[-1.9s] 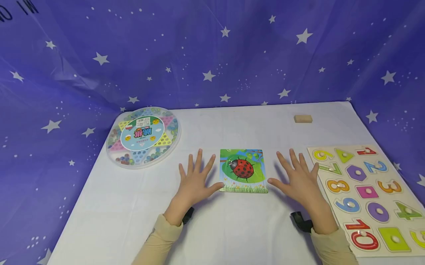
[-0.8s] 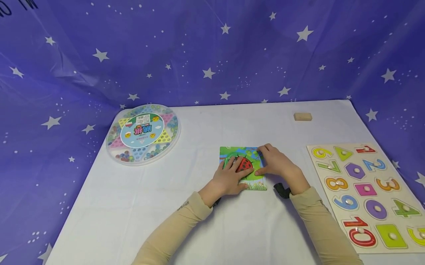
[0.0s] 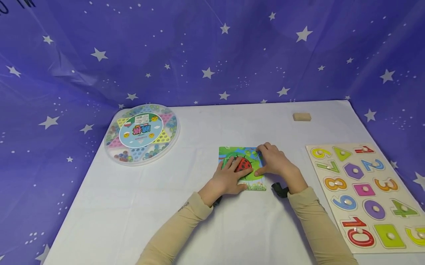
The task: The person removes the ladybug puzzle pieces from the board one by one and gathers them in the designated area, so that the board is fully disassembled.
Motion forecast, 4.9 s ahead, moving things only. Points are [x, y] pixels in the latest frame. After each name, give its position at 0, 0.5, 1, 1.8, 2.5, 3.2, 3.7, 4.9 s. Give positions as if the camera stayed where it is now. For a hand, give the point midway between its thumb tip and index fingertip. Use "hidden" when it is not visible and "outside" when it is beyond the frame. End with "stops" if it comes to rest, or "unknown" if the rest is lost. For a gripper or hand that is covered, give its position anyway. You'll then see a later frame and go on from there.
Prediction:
blue and green corner puzzle piece: [252, 155] [252, 154] [252, 154] [288, 150] [293, 153] stops
right hand: [255, 162] [255, 162] [253, 155] [288, 150] [291, 148] [247, 158] [246, 161] [245, 156]

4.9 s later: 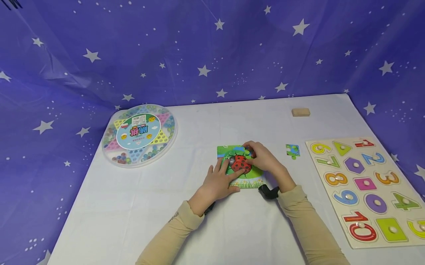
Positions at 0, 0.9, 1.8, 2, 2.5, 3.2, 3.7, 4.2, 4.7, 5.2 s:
blue, green and red edge puzzle piece: [239, 152] [242, 152] [279, 150] stops
right hand: [244, 154] [246, 153] [286, 150] [285, 148] [248, 154] [230, 155] [232, 154] [229, 153] [224, 153] [224, 154]

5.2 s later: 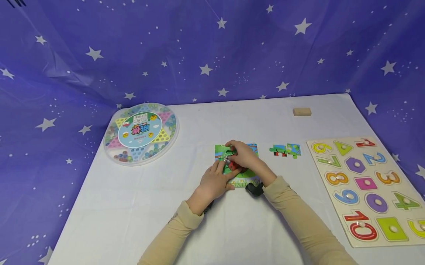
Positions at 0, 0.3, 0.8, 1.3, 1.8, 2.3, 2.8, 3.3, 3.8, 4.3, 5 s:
green corner puzzle piece with ladybug eye: [225, 152] [225, 152] [235, 148] [264, 148] stops
red and lime green edge puzzle piece: [251, 163] [251, 163] [251, 163] [251, 163] [251, 163] [251, 163] [251, 163] [250, 163] [250, 162] [267, 157] [295, 165]
right hand: [226, 152] [225, 153] [236, 148] [266, 146] [266, 148] [253, 163] [252, 166] [251, 166] [252, 162] [270, 158] [297, 166]

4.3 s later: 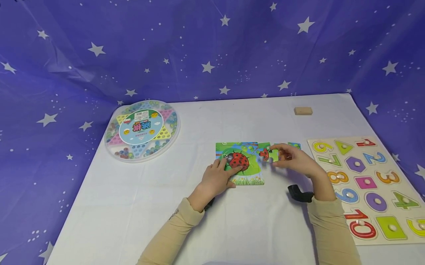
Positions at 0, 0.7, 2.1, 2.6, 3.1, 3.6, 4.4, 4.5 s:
red and lime green edge puzzle piece: [269, 155] [296, 164] hidden [297, 164] stops
red black-spotted puzzle piece: [238, 161] [238, 161] [238, 161] [238, 161] [238, 161] [240, 159] [281, 159] [282, 161]
right hand: [272, 156] [298, 165] [257, 161] [239, 161] [238, 161] [240, 158] [281, 160] [284, 161]

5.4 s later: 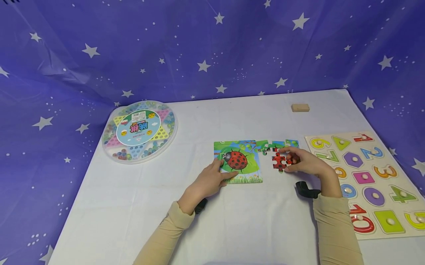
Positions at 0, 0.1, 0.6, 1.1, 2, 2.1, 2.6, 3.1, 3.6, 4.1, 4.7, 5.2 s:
green edge puzzle piece with ladybug head: hidden hidden hidden hidden [224, 160] [224, 160] [224, 161] [224, 160] [248, 156] [264, 159] stops
left hand: [232, 179] [232, 179] [232, 179] [232, 179] [218, 167] [217, 168] unknown
right hand: [281, 161] [281, 161] [271, 158] [233, 161] [228, 162] [228, 162] [226, 163] [228, 165] [252, 160] [268, 162] stops

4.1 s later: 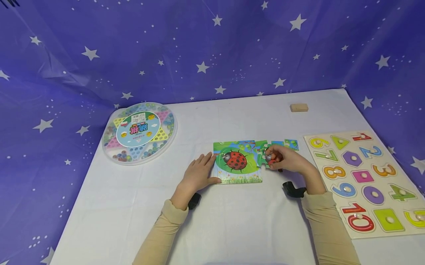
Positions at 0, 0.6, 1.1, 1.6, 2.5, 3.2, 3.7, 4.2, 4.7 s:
right hand: [267, 162] [268, 160] [268, 161] [253, 168] [248, 172] stops

